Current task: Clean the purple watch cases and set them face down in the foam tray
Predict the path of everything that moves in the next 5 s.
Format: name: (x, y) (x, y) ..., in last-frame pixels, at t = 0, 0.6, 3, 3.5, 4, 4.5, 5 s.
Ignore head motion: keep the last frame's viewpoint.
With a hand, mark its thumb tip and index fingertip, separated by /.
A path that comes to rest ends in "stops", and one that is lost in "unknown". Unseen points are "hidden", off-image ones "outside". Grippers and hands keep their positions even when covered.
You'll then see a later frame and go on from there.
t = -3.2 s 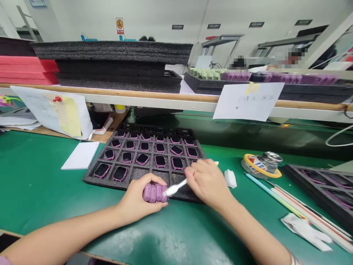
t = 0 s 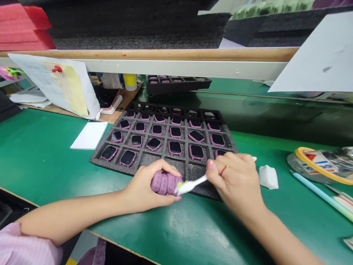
stack of purple watch cases: (166, 183) (166, 184) hidden hidden (159, 181) (165, 185) (165, 185)
white and yellow toothbrush: (213, 175) (212, 184) hidden hidden (193, 181) (203, 185) (217, 180)
right hand: (205, 161)/(215, 183) (204, 168)/(217, 193) unknown

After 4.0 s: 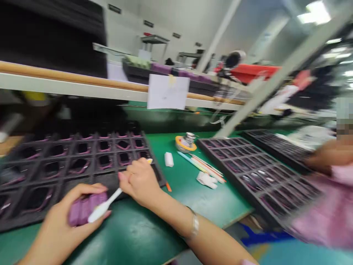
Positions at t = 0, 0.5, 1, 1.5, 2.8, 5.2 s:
stack of purple watch cases: (87, 209) (92, 210) (91, 209) (91, 209) (84, 209) (94, 214)
white and yellow toothbrush: (121, 189) (122, 190) (132, 180) (140, 167) (130, 164) (170, 169)
orange plastic pry stick: (168, 185) hidden hidden hidden hidden (147, 159)
left hand: (105, 209)/(98, 192) (108, 218)/(102, 197) (107, 218)/(100, 198) (107, 218)/(99, 198) (103, 207)/(98, 194) (109, 223)/(103, 200)
right hand: (116, 170)/(127, 181) (120, 171)/(133, 186) (125, 171)/(139, 186) (133, 161)/(144, 177) (127, 149)/(131, 144) (138, 166)/(139, 173)

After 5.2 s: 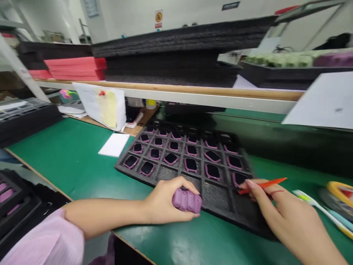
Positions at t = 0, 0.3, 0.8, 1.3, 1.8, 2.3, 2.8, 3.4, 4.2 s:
stack of purple watch cases: (187, 201) (189, 201) (191, 203) (192, 204) (192, 203) (190, 202) (190, 201) (193, 204) (190, 202)
orange plastic pry stick: (264, 185) (252, 213) (246, 217) (236, 216) (239, 220) (264, 203) (259, 222) (238, 222) (244, 204)
left hand: (200, 220)/(197, 195) (199, 216)/(198, 196) (198, 216)/(202, 199) (199, 217)/(202, 199) (201, 218)/(202, 198) (200, 217)/(198, 196) (200, 216)/(199, 195) (201, 218)/(204, 201) (203, 219)/(199, 197)
right hand: (244, 186)/(242, 195) (228, 203)/(222, 212) (219, 206)/(214, 215) (215, 206)/(214, 218) (213, 206)/(213, 218) (244, 197)/(233, 210) (225, 207)/(219, 213) (216, 209)/(214, 222) (229, 197)/(224, 213)

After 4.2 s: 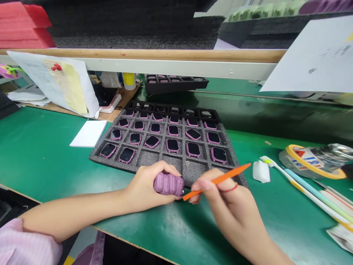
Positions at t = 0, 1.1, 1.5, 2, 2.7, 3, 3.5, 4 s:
stack of purple watch cases: (169, 184) (166, 181) (165, 179) stops
orange plastic pry stick: (217, 180) (230, 209) (229, 214) (228, 208) (211, 223) (203, 223) (209, 222) (239, 180)
left hand: (181, 199)/(177, 178) (177, 196)/(175, 175) (178, 196)/(173, 173) stops
right hand: (203, 175)/(199, 192) (200, 193)/(190, 198) (202, 200)/(186, 197) (200, 199)/(188, 197) (189, 208)/(179, 205) (187, 209)/(177, 206) (189, 206)/(179, 202) (216, 175)/(201, 172)

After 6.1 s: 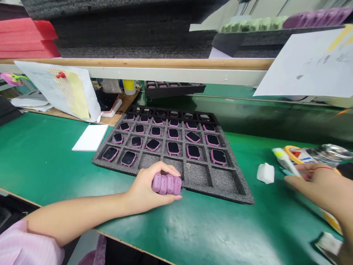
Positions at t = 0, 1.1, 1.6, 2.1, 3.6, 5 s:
stack of purple watch cases: (167, 184) (168, 185) (167, 192) (164, 207) (174, 201) (167, 208)
white and yellow toothbrush: (304, 186) (251, 165) (275, 177) (311, 194) stops
left hand: (181, 200)/(175, 178) (182, 200)/(175, 177) (183, 212)/(179, 182) (179, 228)/(180, 189) (189, 241)/(191, 206) (180, 232)/(187, 199)
right hand: (276, 159)/(291, 170) (226, 154)/(226, 166) unknown

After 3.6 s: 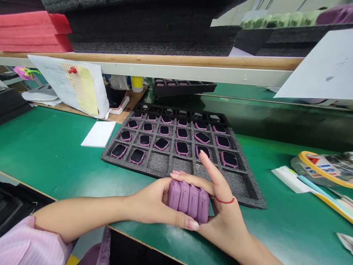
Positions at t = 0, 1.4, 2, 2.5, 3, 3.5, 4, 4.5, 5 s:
stack of purple watch cases: (188, 201) (180, 208) (177, 199) (172, 186) (174, 186) (176, 187) stops
small white wipe: (290, 180) (290, 180) (290, 180) (290, 180) (295, 176) (235, 181) (201, 204) (202, 202) (205, 210)
left hand: (206, 242)/(205, 207) (195, 232)/(202, 200) (194, 227)/(194, 193) (192, 209)/(189, 176) (192, 208)/(187, 180) (192, 210)/(189, 181) (195, 206)/(190, 180) (195, 206)/(189, 180) (194, 210)/(189, 183)
right hand: (173, 207)/(196, 158) (227, 165)/(212, 161) (193, 183)/(173, 172) (195, 176)/(178, 163) (284, 168)/(282, 174) (233, 171)/(228, 167) (187, 189)/(198, 197) (187, 186)/(200, 193) (190, 190)/(202, 198)

